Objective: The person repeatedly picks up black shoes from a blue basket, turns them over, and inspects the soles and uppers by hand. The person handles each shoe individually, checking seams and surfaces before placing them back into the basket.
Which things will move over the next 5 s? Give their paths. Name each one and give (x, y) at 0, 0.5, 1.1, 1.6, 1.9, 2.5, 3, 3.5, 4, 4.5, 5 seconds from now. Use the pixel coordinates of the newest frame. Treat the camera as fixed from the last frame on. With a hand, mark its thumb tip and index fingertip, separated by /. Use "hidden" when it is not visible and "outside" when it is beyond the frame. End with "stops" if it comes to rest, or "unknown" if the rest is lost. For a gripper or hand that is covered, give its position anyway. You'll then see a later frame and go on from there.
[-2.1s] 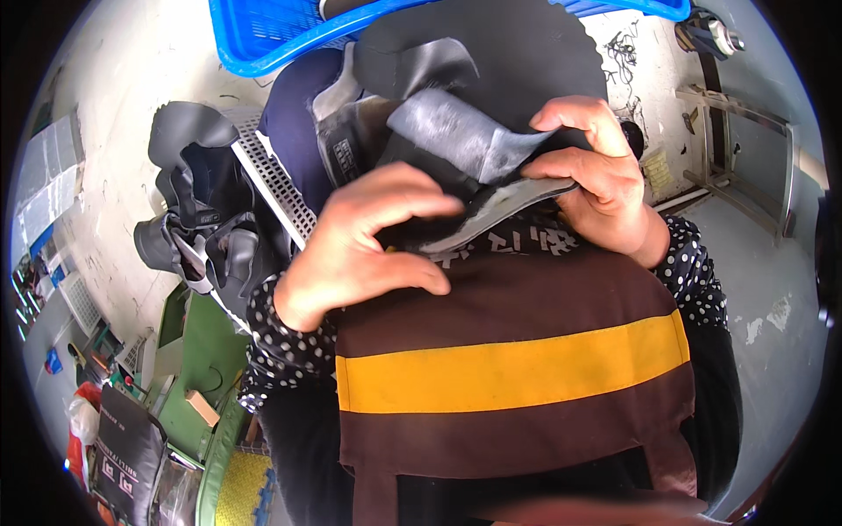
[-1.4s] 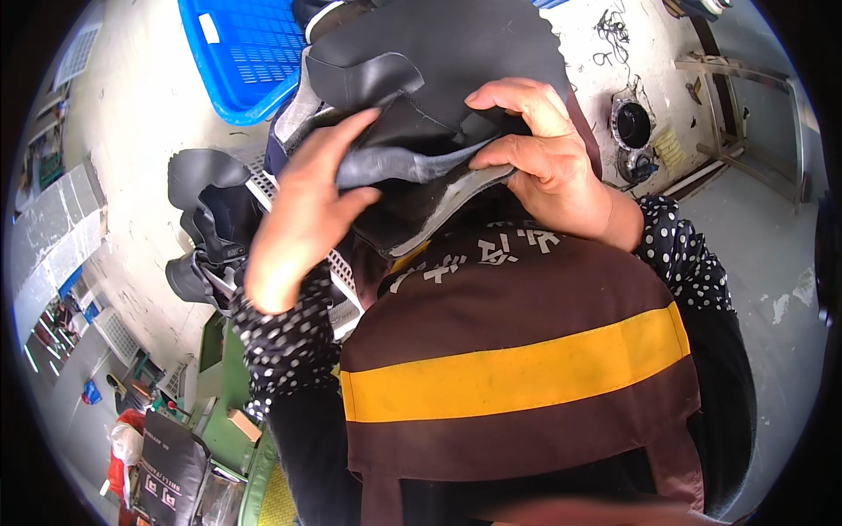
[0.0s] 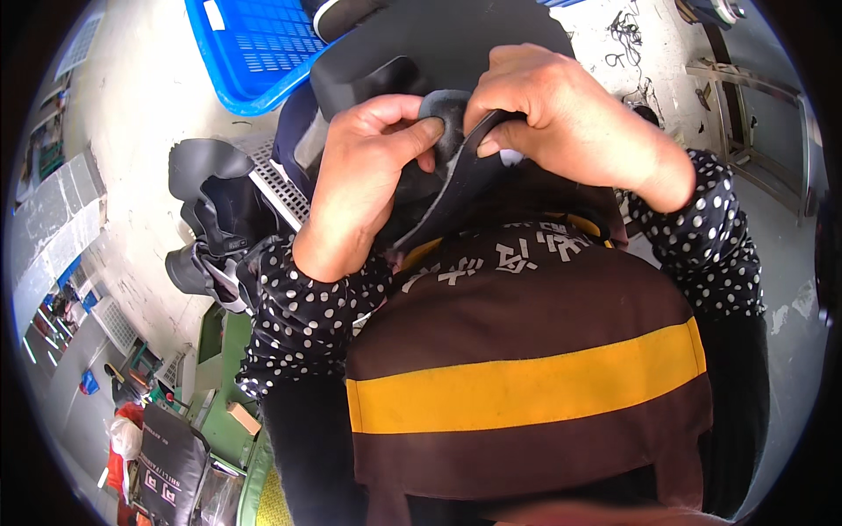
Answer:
black leather shoe upper: (441, 82) (450, 97) (449, 102) (448, 102) (446, 101) (452, 98) (451, 92) (449, 95) (439, 107) (445, 124) (445, 116)
left hand: (443, 123)/(451, 111) (441, 131)/(454, 121) (436, 141)/(452, 126) (437, 143)/(453, 128) (450, 139)/(450, 135) (443, 152)/(448, 135) (443, 155)/(453, 132) (445, 158)/(455, 135) (450, 171)/(447, 150) (453, 170)/(432, 124) (457, 186)/(440, 129)
right hand: (485, 136)/(477, 116) (466, 138)/(472, 120) (462, 132)/(468, 113) (458, 133)/(469, 115) (458, 131)/(464, 109) (481, 144)/(475, 116) (476, 138)/(470, 126) (476, 145)/(476, 133) (463, 145)/(464, 128) (462, 136)/(462, 127) (462, 172)/(457, 158)

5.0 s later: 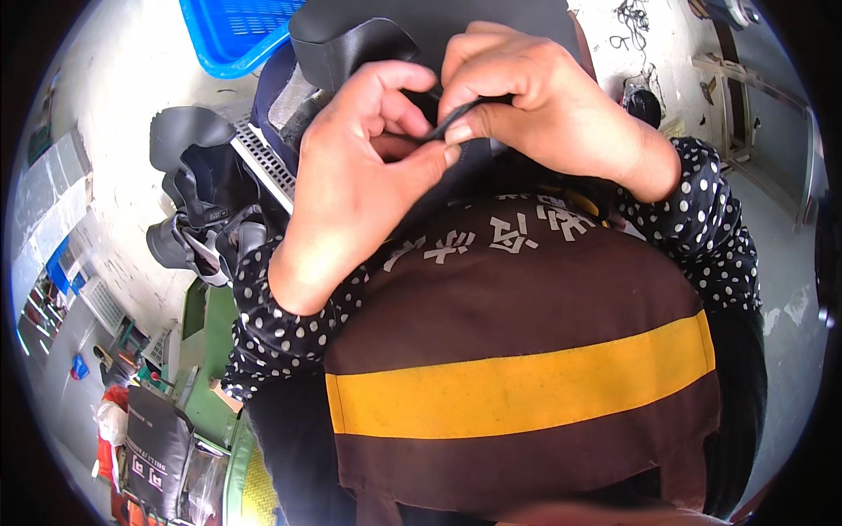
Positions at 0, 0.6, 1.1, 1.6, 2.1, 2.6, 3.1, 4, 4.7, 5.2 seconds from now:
black leather shoe upper: (438, 72) (434, 90) (433, 88) (424, 96) (426, 90) (431, 82) (419, 86) (429, 66) (432, 72) (419, 77)
left hand: (448, 149)/(432, 86) (429, 178)/(427, 115) (433, 170)/(436, 110) (426, 184)/(429, 127) (414, 197)/(392, 154) (405, 194)/(381, 159) (405, 188)/(389, 153) (416, 168)/(373, 124) (391, 176)/(374, 137) (405, 173)/(380, 131)
right hand: (454, 133)/(450, 117) (461, 158)/(451, 144) (460, 149)/(440, 137) (455, 170)/(449, 153) (457, 143)/(456, 129) (449, 158)/(445, 140) (438, 172)/(458, 151) (434, 153)/(458, 141) (434, 143)/(456, 131) (427, 140)/(460, 125)

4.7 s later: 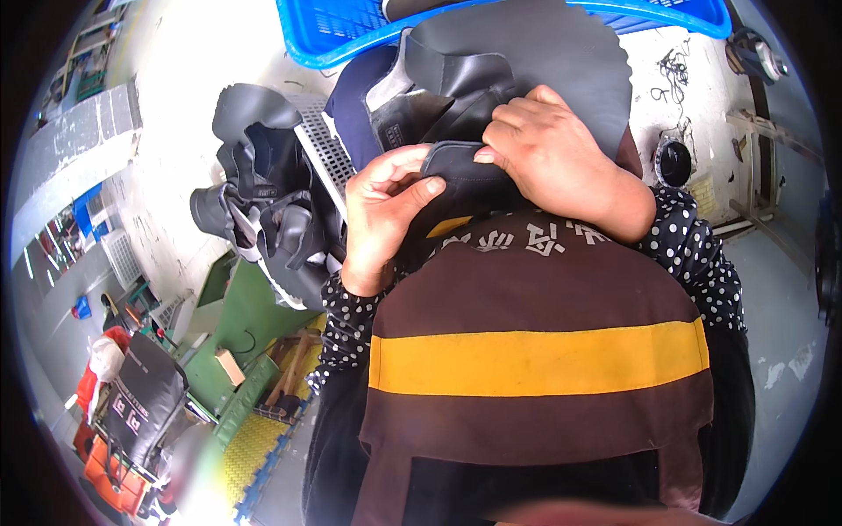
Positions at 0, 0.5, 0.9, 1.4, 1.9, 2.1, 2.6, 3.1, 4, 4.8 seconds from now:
black leather shoe upper: (489, 99) (479, 101) (479, 95) (495, 97) (499, 96) (497, 88) (506, 107) (446, 41) (474, 99) (433, 131)
left hand: (443, 178)/(434, 143) (454, 179)/(439, 140) (459, 173)/(448, 135) (466, 160)/(465, 147) (481, 183)/(474, 165) (481, 183)/(474, 169) (473, 204)/(461, 192) (475, 131)/(452, 99) (330, 115)/(329, 84) (435, 176)/(385, 99)
right hand: (483, 157)/(502, 150) (478, 154)/(506, 145) (482, 150)/(504, 138) (475, 139)/(507, 137) (502, 169)/(489, 144) (503, 179)/(493, 161) (530, 162)/(534, 148) (564, 76)/(538, 61) (535, 17)/(502, 14) (443, 159)/(519, 148)

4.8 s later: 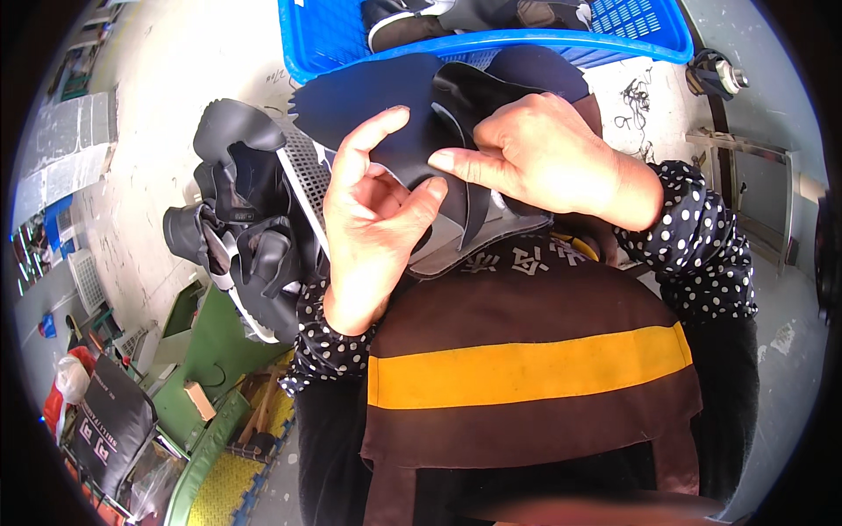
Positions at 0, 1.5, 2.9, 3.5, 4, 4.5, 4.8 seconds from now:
black leather shoe upper: (441, 145) (435, 163) (444, 150) (465, 153) (495, 189) (496, 210) (493, 202)
left hand: (442, 186)/(400, 111) (405, 215)/(398, 184) (349, 155)/(359, 98) (403, 189)/(446, 163) (435, 248)/(446, 229) (426, 286)/(457, 264) (436, 299)/(460, 264)
right hand: (448, 172)/(513, 165) (491, 165)/(511, 171) (504, 201)/(486, 186) (505, 216)/(483, 188) (571, 257)/(535, 217) (573, 278)/(534, 248) (569, 268)/(531, 235)

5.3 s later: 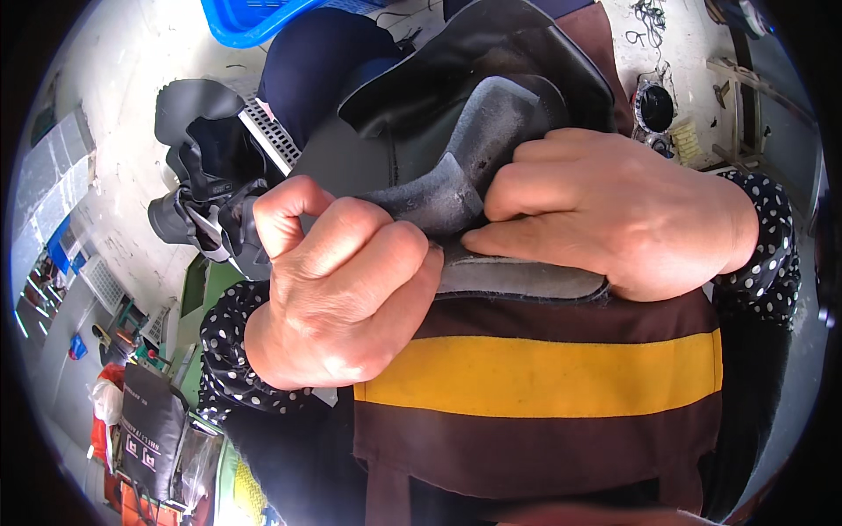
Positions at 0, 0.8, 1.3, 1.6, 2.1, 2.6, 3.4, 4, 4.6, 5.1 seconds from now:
black leather shoe upper: (460, 158) (466, 147) (512, 104) (519, 103) (509, 96) (502, 97) (481, 96) (482, 95) (476, 111) (480, 117)
left hand: (393, 309)/(423, 252) (421, 311)/(412, 229) (498, 122)/(515, 97) (524, 47)/(518, 56) (498, 35)/(496, 44) (492, 43)/(495, 52) (472, 39)/(481, 46) (477, 39)/(485, 50) (472, 84)/(480, 63) (502, 79)/(504, 66)
right hand: (561, 263)/(495, 239) (596, 209)/(552, 207) (568, 144)/(568, 110) (576, 118)/(559, 62) (565, 103)/(553, 55) (553, 99)/(547, 63) (529, 88)/(524, 42) (528, 80)/(520, 49) (526, 77)/(521, 46) (522, 78)/(528, 48)

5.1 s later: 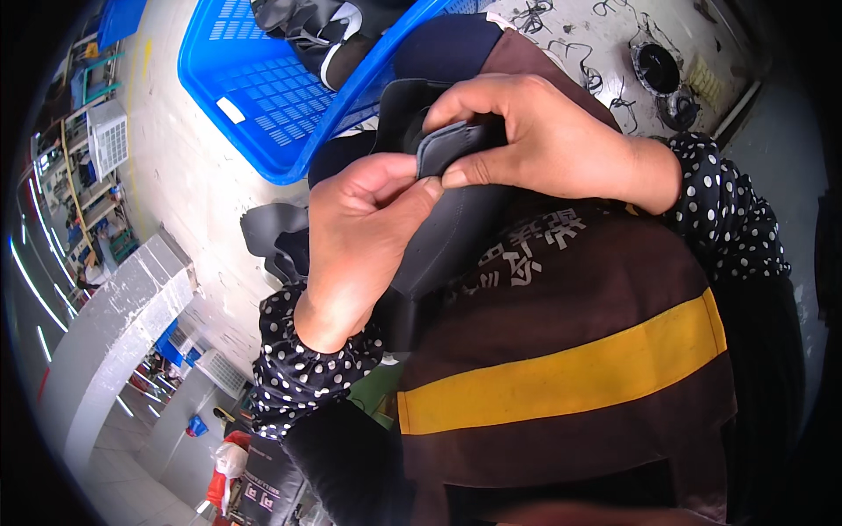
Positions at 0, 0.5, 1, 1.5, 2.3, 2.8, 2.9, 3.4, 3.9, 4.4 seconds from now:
black leather shoe upper: (434, 210) (441, 207) (431, 221) (430, 227) (428, 235) (423, 235) (423, 236) (428, 238) (444, 232) (449, 229)
left hand: (435, 178)/(437, 164) (434, 235)/(423, 189) (422, 219)/(421, 192) (420, 221)/(420, 189) (418, 223)/(403, 178) (410, 216)/(402, 177) (405, 214)/(401, 181) (406, 220)/(412, 222) (429, 215)/(425, 222) (437, 211)/(422, 220)
right hand: (453, 165)/(447, 139) (476, 170)/(484, 163) (471, 174)/(463, 158) (474, 170)/(460, 157) (456, 188)/(419, 174) (459, 202)/(438, 202) (460, 204)/(445, 206) (451, 199)/(440, 202) (462, 187)/(418, 176) (463, 187)/(405, 164)

